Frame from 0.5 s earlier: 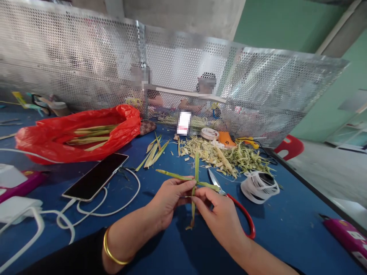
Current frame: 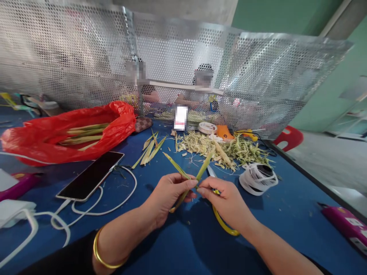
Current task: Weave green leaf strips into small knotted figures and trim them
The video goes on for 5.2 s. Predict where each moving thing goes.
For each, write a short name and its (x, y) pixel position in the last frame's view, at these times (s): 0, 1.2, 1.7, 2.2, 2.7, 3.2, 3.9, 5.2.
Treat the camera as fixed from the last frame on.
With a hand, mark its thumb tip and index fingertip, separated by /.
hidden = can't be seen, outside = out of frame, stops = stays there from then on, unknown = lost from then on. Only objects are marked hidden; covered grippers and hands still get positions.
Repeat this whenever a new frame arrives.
knotted green leaf strips: (192, 181) (200, 190) (193, 186) (188, 181) (197, 184) (196, 182) (186, 179) (193, 179)
left hand: (198, 180)/(197, 181) (208, 191)/(205, 200) (196, 192)/(206, 179) (194, 177)/(196, 170) (202, 185)/(206, 177) (202, 183)/(201, 181) (192, 178)/(190, 175) (198, 182)/(196, 180)
right hand: (198, 188)/(200, 197) (207, 189)/(207, 192) (203, 195)/(196, 194) (195, 202)/(186, 199) (204, 183)/(204, 186) (201, 182)/(204, 184) (199, 192)/(190, 185) (207, 186)/(200, 182)

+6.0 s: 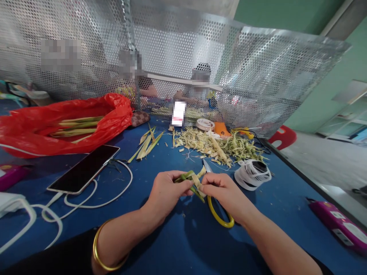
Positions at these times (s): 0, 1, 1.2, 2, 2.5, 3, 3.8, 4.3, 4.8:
knotted green leaf strips: (192, 180) (203, 205) (204, 205) (192, 191) (196, 194) (181, 171) (189, 170) (186, 169) (185, 175)
left hand: (197, 182)/(196, 179) (202, 211)/(205, 215) (206, 214)/(207, 217) (200, 185)/(202, 192) (203, 195)/(203, 203) (189, 165)/(191, 167) (194, 171)/(192, 166) (190, 168)/(189, 167) (196, 174)/(188, 182)
right hand: (201, 188)/(210, 195) (201, 174)/(206, 183) (203, 170)/(208, 178) (201, 169)/(201, 174) (201, 168)/(205, 175) (181, 194)/(184, 202) (187, 186)/(189, 204) (203, 179)/(201, 174) (204, 179)/(210, 192)

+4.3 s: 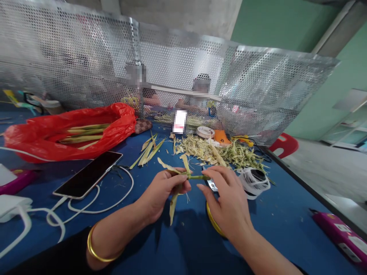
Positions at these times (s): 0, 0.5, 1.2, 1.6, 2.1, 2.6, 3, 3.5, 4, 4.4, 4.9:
knotted green leaf strips: (185, 176) (184, 182) (191, 196) (194, 201) (197, 210) (200, 212) (188, 176) (189, 179) (184, 179) (186, 188) (171, 161)
left hand: (189, 175)/(189, 174) (195, 181)/(188, 190) (198, 183)/(198, 199) (202, 195)/(201, 206) (213, 208)/(211, 226) (209, 202)/(211, 217) (195, 181)/(196, 173) (196, 183)/(196, 177) (189, 178)/(193, 177) (197, 187)/(192, 191) (168, 156)/(175, 161)
right hand: (202, 186)/(200, 181) (203, 186)/(209, 200) (198, 183)/(197, 191) (199, 180)/(202, 189) (190, 192)/(194, 201) (202, 179)/(203, 184) (194, 193)/(196, 203) (187, 193)/(189, 209) (201, 186)/(205, 189) (193, 197)/(198, 211) (204, 176)/(199, 176)

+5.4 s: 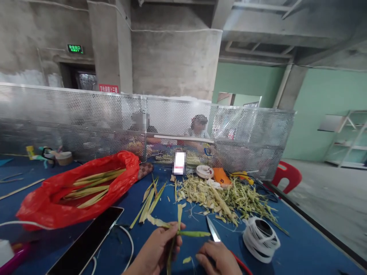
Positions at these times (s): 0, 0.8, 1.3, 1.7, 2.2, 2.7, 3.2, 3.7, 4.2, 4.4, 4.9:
knotted green leaf strips: (178, 231) (180, 236) (180, 234) (180, 233) (181, 233) (177, 225) (177, 223) (178, 229) (190, 248) (189, 252) (197, 270)
left hand: (181, 223)/(182, 228) (184, 226)/(186, 232) (184, 228)/(187, 231) (185, 229)/(188, 230) (185, 230)/(189, 231) (181, 222)/(186, 224) (180, 219)/(183, 221) (180, 222)/(186, 227) (200, 250)/(194, 249) (199, 249)/(192, 251) (203, 253)/outside

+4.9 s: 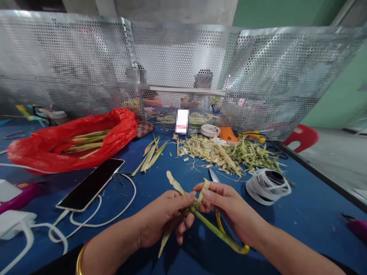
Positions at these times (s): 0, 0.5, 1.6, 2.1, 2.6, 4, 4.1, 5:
knotted green leaf strips: (192, 208) (194, 215) (197, 215) (193, 201) (200, 217) (194, 190) (193, 190) (198, 201)
left hand: (200, 195)/(203, 212) (205, 211)/(204, 223) (207, 206)/(209, 222) (195, 191)/(201, 200) (210, 208)/(209, 219) (201, 187)/(198, 193) (200, 186)/(198, 193) (204, 194)/(207, 200)
right hand: (202, 191)/(198, 197) (203, 191)/(203, 200) (201, 191)/(197, 191) (202, 189)/(200, 195) (202, 197)/(203, 207) (205, 198)/(215, 214) (206, 200)/(215, 215) (213, 181)/(211, 183)

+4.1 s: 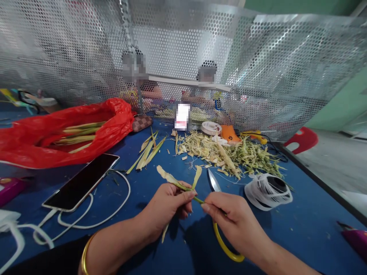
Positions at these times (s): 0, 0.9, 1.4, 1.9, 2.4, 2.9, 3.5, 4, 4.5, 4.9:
knotted green leaf strips: (191, 194) (195, 206) (192, 187) (194, 191) (191, 193) (192, 188) (189, 193) (192, 203) (198, 224) (201, 223)
left hand: (199, 191)/(195, 197) (203, 200)/(205, 205) (197, 194)/(198, 184) (197, 199)/(197, 184) (194, 197)/(195, 186) (192, 181)/(197, 182) (196, 191)/(194, 189) (203, 200)/(198, 207) (211, 218)/(202, 232) (213, 222)/(194, 238)
right hand: (204, 205)/(212, 221) (212, 186)/(210, 187) (188, 209)/(186, 215) (189, 211)/(189, 228) (189, 217)/(194, 237) (205, 202)/(205, 196) (202, 211)/(200, 223) (204, 199)/(206, 208) (200, 200)/(209, 211) (203, 197)/(208, 209)

